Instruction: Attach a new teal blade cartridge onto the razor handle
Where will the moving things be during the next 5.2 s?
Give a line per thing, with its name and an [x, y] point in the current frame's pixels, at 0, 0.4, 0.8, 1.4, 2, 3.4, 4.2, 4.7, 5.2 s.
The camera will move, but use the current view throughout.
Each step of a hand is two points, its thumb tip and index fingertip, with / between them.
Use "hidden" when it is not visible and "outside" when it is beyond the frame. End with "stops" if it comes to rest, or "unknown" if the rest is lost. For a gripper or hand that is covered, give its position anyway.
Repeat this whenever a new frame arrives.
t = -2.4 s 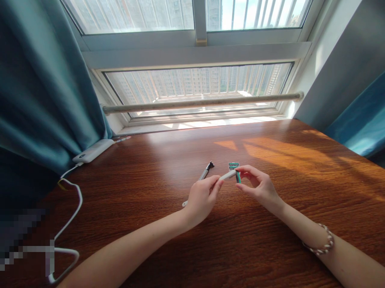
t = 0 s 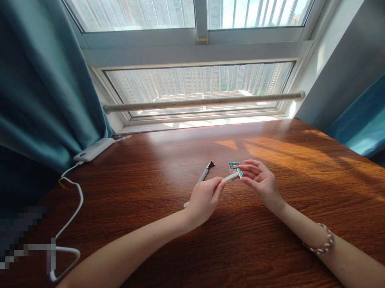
teal blade cartridge: [239, 173] [240, 175] [236, 179] [237, 175] [238, 176] [237, 178] stops
right hand: [242, 180]/[246, 163] [241, 182]/[247, 165] [238, 188]/[243, 167] [238, 185]/[242, 168] [238, 186]/[243, 165] [236, 189]/[246, 169] stops

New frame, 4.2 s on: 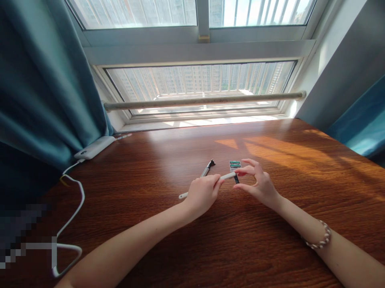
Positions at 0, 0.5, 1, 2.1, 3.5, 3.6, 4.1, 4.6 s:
white toothbrush: [209, 185] [208, 183] [212, 185] [210, 189] [209, 197] stops
grey and black razor handle: [205, 174] [205, 174] [205, 174] [205, 174] [204, 174] [205, 171] [212, 182] [214, 186]
teal blade cartridge: [236, 178] [235, 179] [236, 179] [246, 165] [238, 173] [241, 170] [239, 172] [231, 184]
left hand: [222, 181]/[221, 186] [222, 180]/[220, 184] [224, 181]/[223, 184] [220, 185]/[221, 189] [207, 172]/[205, 173] [209, 170]/[207, 172] [226, 178]/[224, 182] [229, 183]/[227, 187]
right hand: [236, 187]/[243, 161] [235, 190]/[241, 163] [235, 189]/[241, 165] [250, 164]/[244, 163] [241, 176]/[237, 167] [247, 169]/[238, 165] [244, 172]/[239, 170] [231, 193]/[231, 179]

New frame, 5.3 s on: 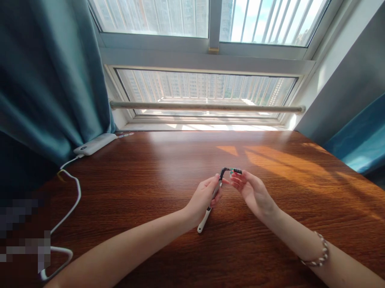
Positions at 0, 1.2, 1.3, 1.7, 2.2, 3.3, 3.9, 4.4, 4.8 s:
grey and black razor handle: [216, 190] [219, 199] stops
teal blade cartridge: [236, 170] [229, 175] [229, 178] [232, 179] [234, 178] [230, 177] stops
left hand: [220, 176]/[228, 185] [223, 178]/[229, 199] [223, 179]/[229, 201] [226, 183]/[229, 203] [229, 186]/[231, 207] [228, 185]/[228, 201] [227, 184]/[227, 198] stops
right hand: [242, 174]/[236, 173] [236, 175]/[219, 178] [236, 178]/[219, 179] [237, 183]/[223, 176] [240, 182]/[224, 175] [237, 179]/[223, 174] stops

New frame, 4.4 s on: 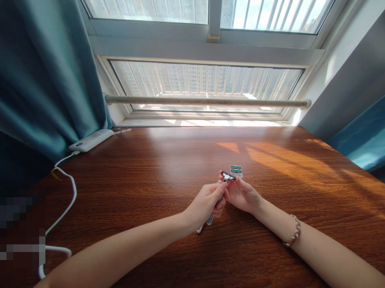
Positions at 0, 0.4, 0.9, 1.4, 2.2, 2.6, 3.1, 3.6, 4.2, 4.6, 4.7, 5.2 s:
white toothbrush: [211, 205] [211, 205] [211, 205] [211, 205] [211, 205] [209, 205] [220, 199] [229, 197] stops
grey and black razor handle: [218, 198] [219, 199] [219, 201] [218, 198] [215, 192] [205, 177] [206, 180] [207, 185] [211, 192] [213, 194] [214, 195] [215, 197]
teal blade cartridge: [229, 175] [229, 176] [230, 177] [227, 174] [227, 171] [212, 158] [212, 163] [212, 165] [218, 169] [219, 172] [220, 173] [221, 175]
clear case of spare cartridges: [236, 170] [236, 170] [236, 170] [236, 170] [236, 170] [236, 170] [236, 170] [236, 170] [276, 163] [291, 164] [291, 164] [306, 166]
left hand: [227, 183]/[226, 199] [227, 182]/[227, 198] [228, 183]/[227, 199] [224, 182]/[226, 196] [226, 183]/[223, 191] [211, 168]/[213, 173] [212, 171]/[210, 177] [213, 174]/[213, 180] [218, 179]/[217, 186] [219, 182]/[219, 188] [220, 182]/[219, 189] [221, 185]/[221, 191]
right hand: [236, 178]/[223, 173] [236, 178]/[223, 173] [237, 179]/[223, 175] [234, 176]/[222, 173] [234, 175]/[226, 170] [220, 189]/[215, 189] [219, 192]/[219, 197] [235, 180]/[235, 159] [279, 168]/[276, 147] [296, 169]/[292, 149] [297, 169]/[293, 149] [251, 185]/[254, 186]

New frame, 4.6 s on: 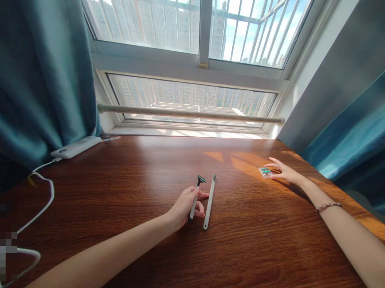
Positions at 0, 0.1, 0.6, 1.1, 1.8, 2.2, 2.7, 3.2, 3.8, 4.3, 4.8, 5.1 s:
white toothbrush: [210, 202] [210, 202] [210, 202] [216, 202] [260, 181] [267, 181] [272, 180] [275, 179] [272, 180] stops
grey and black razor handle: [195, 199] [195, 200] [197, 202] [193, 200] [192, 196] [193, 197] [194, 198] [194, 198] [195, 200] [196, 204] [197, 205] [201, 207]
left hand: [202, 188]/[201, 194] [202, 188]/[201, 195] [202, 190]/[203, 197] [198, 186]/[199, 193] [196, 184]/[198, 190] [199, 185]/[200, 192] [200, 186]/[201, 193] [200, 186]/[201, 192] [201, 188]/[202, 194] [203, 190]/[202, 198] [204, 192]/[204, 198] [205, 194]/[205, 201]
right hand: [271, 176]/[269, 159] [272, 177]/[269, 159] [229, 191]/[232, 191] [218, 206]/[217, 202] [260, 185]/[260, 185] [266, 183]/[264, 183] [271, 182]/[269, 181] [276, 183]/[275, 180] [217, 200]/[219, 202] [221, 198]/[219, 205] [203, 212]/[205, 217] [197, 220]/[199, 222]

